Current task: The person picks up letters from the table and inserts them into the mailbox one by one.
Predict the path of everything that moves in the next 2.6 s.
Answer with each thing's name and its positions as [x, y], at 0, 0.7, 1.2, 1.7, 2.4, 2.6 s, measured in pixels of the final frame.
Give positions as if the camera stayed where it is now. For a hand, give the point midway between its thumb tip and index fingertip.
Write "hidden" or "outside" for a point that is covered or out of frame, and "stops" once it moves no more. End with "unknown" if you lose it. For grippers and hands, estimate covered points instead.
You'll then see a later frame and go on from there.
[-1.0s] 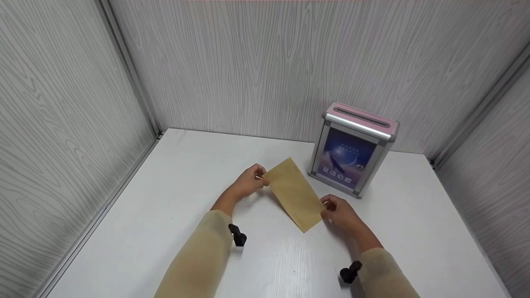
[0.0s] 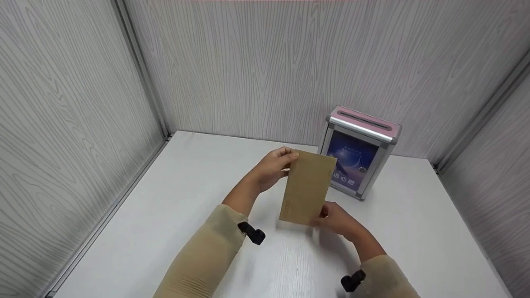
brown paper envelope: [307, 189] [312, 191] [317, 191] [326, 190] [331, 187] [336, 182]
left hand: [295, 152] [299, 151] [303, 150] [310, 153] [316, 146] [320, 146]
right hand: [305, 212] [318, 196] [342, 166] [351, 163] [360, 161] [364, 158]

